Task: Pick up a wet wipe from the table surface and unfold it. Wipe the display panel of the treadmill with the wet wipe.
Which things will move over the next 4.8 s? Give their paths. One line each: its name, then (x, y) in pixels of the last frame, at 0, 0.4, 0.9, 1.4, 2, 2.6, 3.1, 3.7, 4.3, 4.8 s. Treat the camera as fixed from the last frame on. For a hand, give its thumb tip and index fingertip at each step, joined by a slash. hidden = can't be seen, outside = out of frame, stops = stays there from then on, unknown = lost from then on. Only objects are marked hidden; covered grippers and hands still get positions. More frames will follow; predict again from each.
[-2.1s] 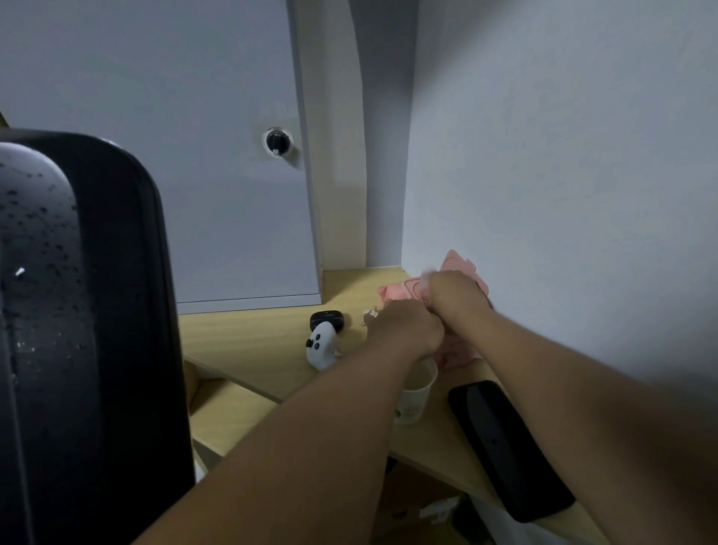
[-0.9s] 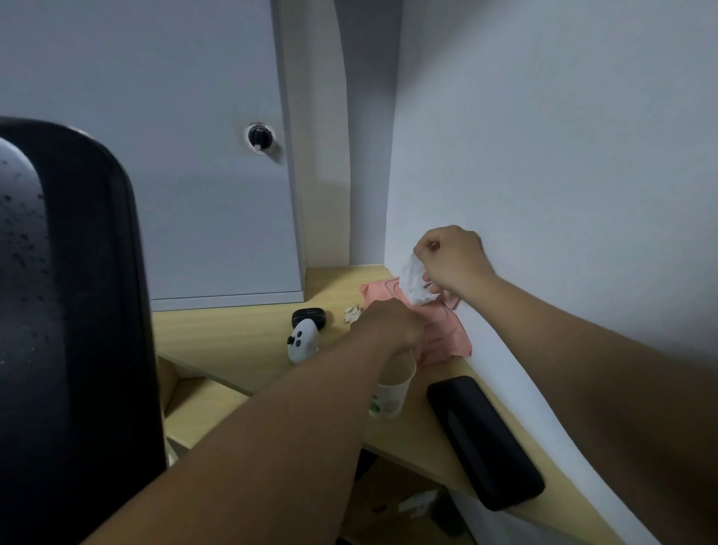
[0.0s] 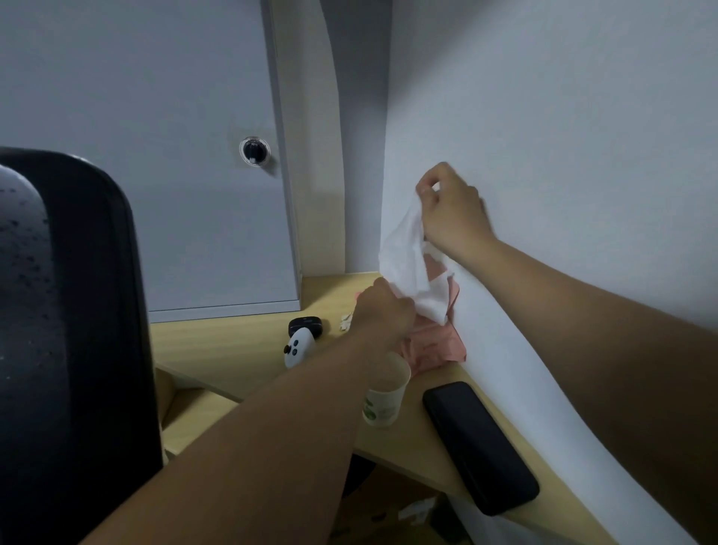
white wet wipe: (411, 264) (449, 204) outside hidden hidden hidden hidden hidden hidden hidden
left hand: (403, 295)/(398, 289) (423, 265)/(410, 217) outside/(675, 63) unknown
right hand: (432, 188)/(421, 192) (457, 149)/(440, 126) outside unknown

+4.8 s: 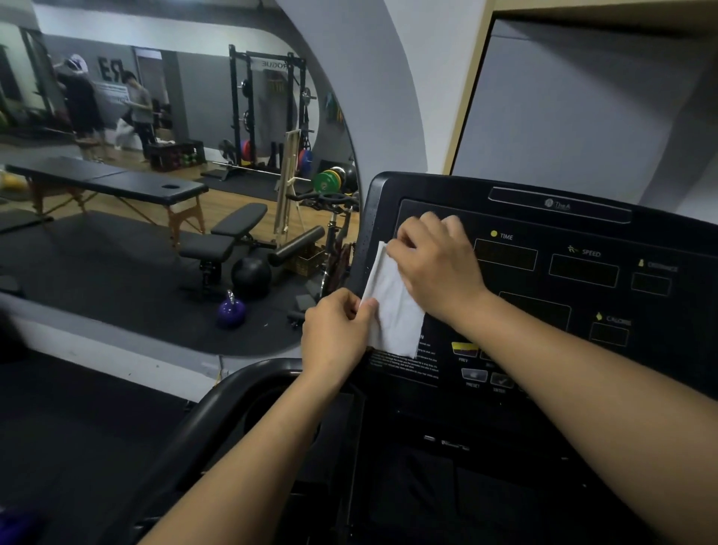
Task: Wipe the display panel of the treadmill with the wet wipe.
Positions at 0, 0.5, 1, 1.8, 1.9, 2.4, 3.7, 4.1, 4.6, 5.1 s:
white wet wipe: (394, 303) (397, 252) (388, 309) (378, 314) (375, 339) (395, 225) (380, 291) (380, 285) (388, 258) (381, 197)
left hand: (370, 296)/(360, 317) (353, 295)/(349, 305) (324, 286)/(345, 282) (310, 284)/(350, 283) (312, 284)/(351, 284) (306, 286)/(350, 286) (348, 271)/(357, 268) (348, 272)/(355, 269) (333, 268)/(354, 284) (341, 272)/(358, 276)
right hand: (407, 255)/(405, 255) (386, 286)/(375, 243) (377, 362)/(359, 313) (375, 357)/(354, 318) (379, 378)/(352, 344) (371, 275)/(362, 232) (369, 262)/(372, 223) (371, 249)/(372, 212) (338, 290)/(339, 244) (361, 189)/(362, 151)

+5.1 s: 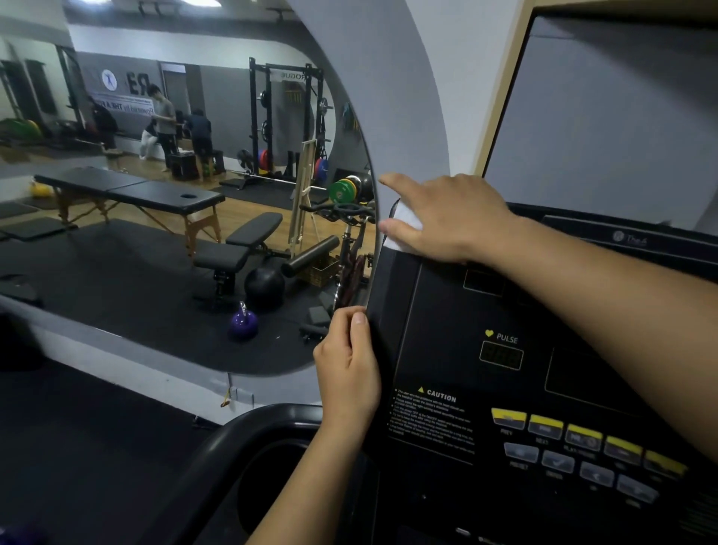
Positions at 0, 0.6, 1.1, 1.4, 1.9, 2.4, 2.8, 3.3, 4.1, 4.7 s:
white wet wipe: (404, 225) (435, 237) (386, 261) (476, 240) (414, 239) (456, 237) (439, 239) (456, 226) (442, 227) (449, 243)
left hand: (355, 315)/(375, 320) (366, 317)/(377, 316) (361, 318)/(370, 315) (367, 317)/(374, 319) (368, 312)/(369, 318) (398, 186)/(419, 193) (390, 190)/(414, 197) (389, 197)/(422, 194) (395, 206)/(417, 201) (395, 205)/(410, 198)
right hand: (380, 217)/(381, 171) (419, 187)/(450, 209) (359, 231)/(378, 214) (458, 204)/(482, 206) (392, 261)/(397, 208) (435, 231)/(453, 179) (397, 299)/(407, 238) (422, 261)/(434, 191) (414, 206)/(446, 202) (438, 186)/(444, 197)

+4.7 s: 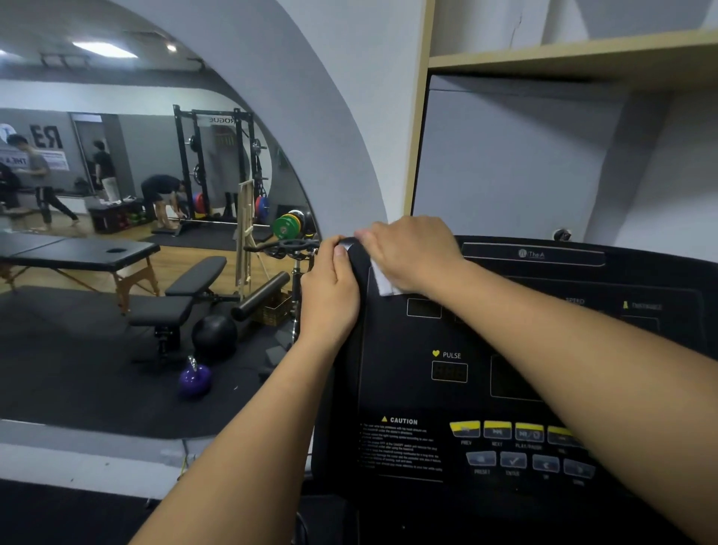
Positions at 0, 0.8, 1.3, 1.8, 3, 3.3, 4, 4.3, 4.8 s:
white wet wipe: (389, 275) (420, 272) (397, 279) (441, 267) (397, 266) (440, 251) (436, 262) (432, 253) (400, 264)
left hand: (336, 248)/(349, 239) (337, 248)/(344, 240) (338, 247)/(342, 241) (337, 247)/(344, 241) (335, 250)/(340, 241) (334, 249)/(342, 241) (324, 259)/(337, 266) (327, 259)/(337, 267) (328, 260)/(339, 275)
right hand: (371, 228)/(379, 234) (417, 229)/(413, 229) (367, 229)/(388, 236) (410, 248)/(434, 255) (358, 270)/(372, 256) (420, 241)/(442, 255) (433, 251)/(451, 243) (429, 240)/(449, 239) (392, 249)/(406, 237)

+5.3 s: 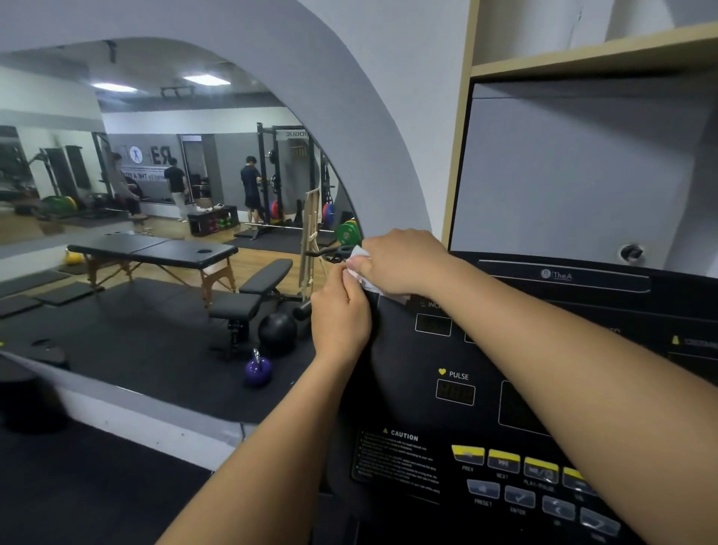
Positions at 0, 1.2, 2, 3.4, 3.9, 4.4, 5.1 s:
white wet wipe: (368, 270) (384, 277) (402, 274) (410, 284) (649, 306) (417, 282) (638, 301)
left hand: (342, 272)/(357, 282) (325, 272)/(346, 283) (329, 275)/(347, 287) (343, 273)/(346, 283) (350, 275)/(350, 263) stops
right hand: (349, 256)/(370, 263) (347, 278)/(384, 273) (371, 281)/(380, 266) (394, 289)/(411, 267) (615, 308)/(622, 291) (396, 282)/(426, 270) (619, 304)/(637, 296)

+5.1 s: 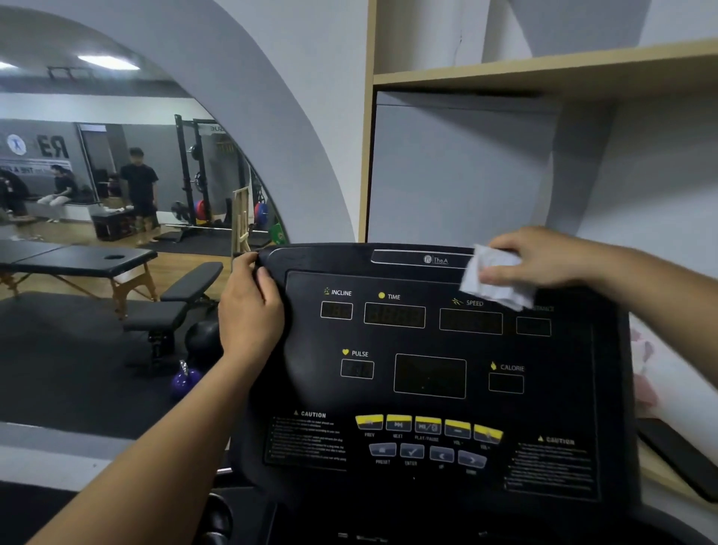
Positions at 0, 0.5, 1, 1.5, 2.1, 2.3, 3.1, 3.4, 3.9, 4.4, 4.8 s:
white wet wipe: (495, 278) (394, 267) (530, 276) (417, 268) (591, 286) (591, 279) (613, 418) (606, 354) (616, 466) (602, 332) (614, 441)
left hand: (260, 269)/(259, 256) (283, 278)/(295, 248) (388, 225)/(376, 248) (387, 226)/(374, 248) (387, 225)/(369, 246) (387, 225)/(367, 244) (389, 224)/(368, 245) (390, 222)/(367, 244) (392, 223)/(364, 248) (572, 324)/(576, 284) (581, 327)/(586, 294)
right hand: (482, 281)/(495, 274) (383, 264)/(400, 252) (522, 266)/(520, 278) (392, 271)/(410, 262) (567, 289)/(566, 281) (575, 270)/(580, 275) (599, 396)/(593, 406) (589, 324)/(591, 335) (602, 439)/(596, 446) (592, 319)/(593, 329) (595, 402)/(594, 402)

